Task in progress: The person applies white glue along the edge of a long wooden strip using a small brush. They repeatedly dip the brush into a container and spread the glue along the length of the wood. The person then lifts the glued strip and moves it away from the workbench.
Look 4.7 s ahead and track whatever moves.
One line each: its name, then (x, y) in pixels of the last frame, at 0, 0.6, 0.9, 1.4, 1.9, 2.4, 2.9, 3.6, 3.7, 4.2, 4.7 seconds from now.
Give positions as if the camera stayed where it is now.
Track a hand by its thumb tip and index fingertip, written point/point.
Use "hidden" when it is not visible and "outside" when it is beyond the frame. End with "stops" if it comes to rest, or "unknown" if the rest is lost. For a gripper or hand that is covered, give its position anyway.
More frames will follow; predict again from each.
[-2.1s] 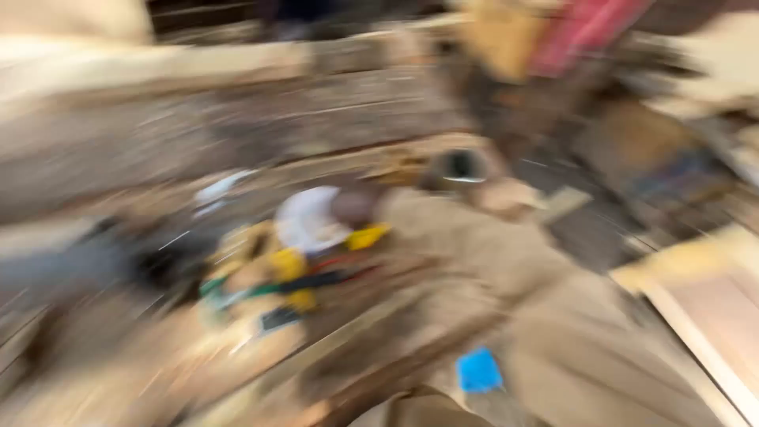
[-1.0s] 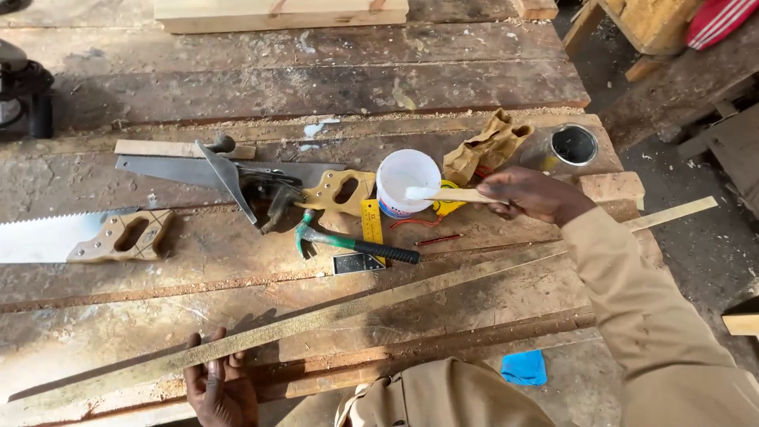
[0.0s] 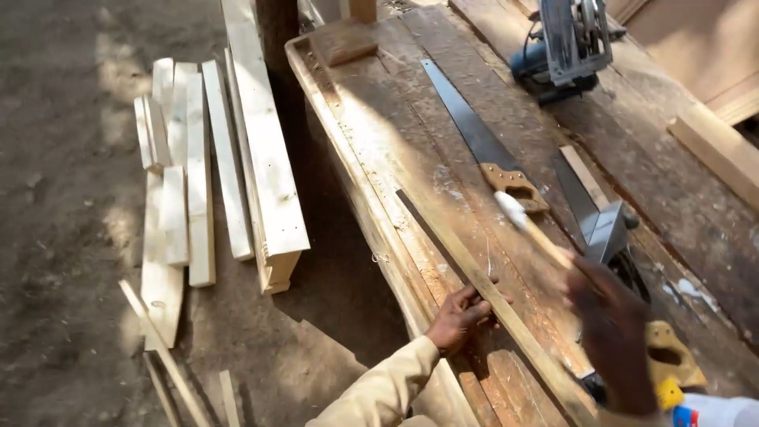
long thin wooden strip: (548, 370) (498, 327) (469, 279) (436, 232) (455, 257) (485, 292) (588, 413) (553, 367) (550, 365) (571, 394) (583, 399)
small flat wooden glue applicator: (540, 240) (392, 148) (391, 157) (417, 192) (446, 224) (474, 263) (501, 294) (542, 346) (544, 352) (577, 396) outside
left hand: (488, 305)/(494, 279) (479, 303)/(489, 289) (480, 303)/(489, 290) (482, 301)/(492, 291) (484, 302)/(488, 297) (487, 304)/(494, 285) (484, 304)/(489, 287) (491, 302)/(499, 285) stops
right hand: (579, 279)/(571, 257) (418, 167)/(409, 144) (427, 184)/(410, 154) (448, 216)/(436, 190) (485, 261)/(467, 228) (496, 300)/(492, 269) (519, 336)/(517, 308) (559, 389)/(559, 360) (564, 400)/(565, 369) outside/(596, 416) outside

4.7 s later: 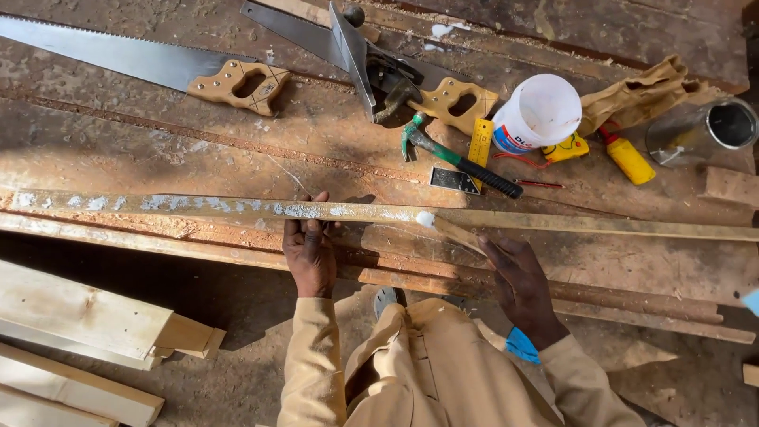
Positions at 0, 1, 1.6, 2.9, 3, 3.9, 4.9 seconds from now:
long thin wooden strip: (436, 217) (434, 217) (454, 219) (452, 219) (450, 216) (452, 218) (455, 224)
small flat wooden glue applicator: (459, 235) (496, 254) (549, 249) (556, 127) (560, 121) (632, 176) (559, 250)
left hand: (315, 222)/(307, 199) (312, 221)/(309, 200) (325, 219)/(317, 200) (326, 222)/(315, 201) (326, 221)/(314, 200) (331, 220)/(318, 201) (321, 230)/(316, 207)
right hand: (497, 265)/(483, 241) (526, 276)/(511, 274) (561, 277)/(549, 276) (585, 123)/(584, 124) (603, 124)/(592, 126) (637, 214)/(632, 206) (581, 274)/(571, 265)

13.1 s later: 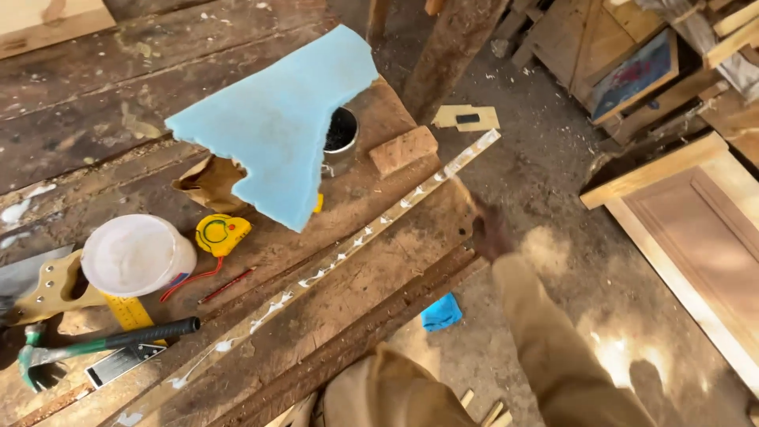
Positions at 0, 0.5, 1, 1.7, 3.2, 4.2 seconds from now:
long thin wooden strip: hidden hidden (118, 426) (121, 423) outside outside
small flat wooden glue applicator: (464, 193) (421, 233) (329, 312) (204, 409) outside outside
right hand: (478, 220)/(475, 193) (432, 267)/(427, 242) (360, 339)/(345, 306) outside/(233, 397) outside outside

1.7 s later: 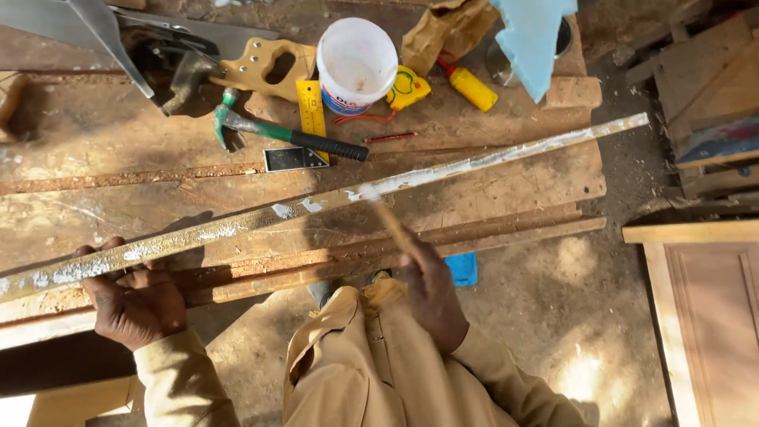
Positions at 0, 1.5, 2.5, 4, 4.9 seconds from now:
long thin wooden strip: (285, 211) (209, 241) (192, 238) (288, 207) (241, 246)
small flat wooden glue applicator: (389, 221) (248, 264) (261, 253) (440, 207) (480, 185)
left hand: (99, 276)/(87, 253) (74, 293)/(73, 260) (76, 285)/(73, 253) (133, 268)/(91, 246) (44, 320)/(42, 326)
right hand: (415, 256)/(414, 222) (299, 302)/(273, 273) (317, 292)/(284, 275) (445, 246)/(465, 211) (453, 217)/(444, 217)

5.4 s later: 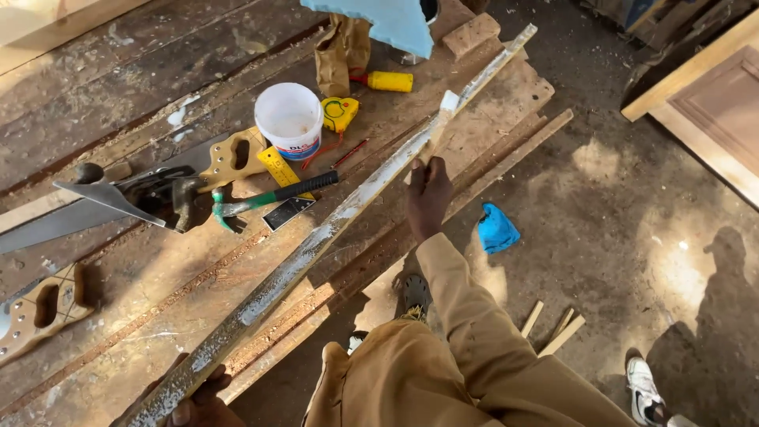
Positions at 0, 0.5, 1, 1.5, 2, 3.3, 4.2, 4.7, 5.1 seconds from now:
long thin wooden strip: (263, 273) (253, 279) (245, 284) (245, 293) (243, 294) (227, 313) (198, 329) (195, 326) (245, 280)
small flat wooden glue applicator: (439, 128) (333, 201) (280, 281) (317, 267) (317, 267) (239, 344) (145, 423) outside outside
right hand: (422, 160)/(419, 178) (343, 249)/(352, 252) (309, 311)/(303, 283) (332, 292)/(330, 300) (339, 281)/(330, 293) (259, 374)/(266, 364) outside outside outside

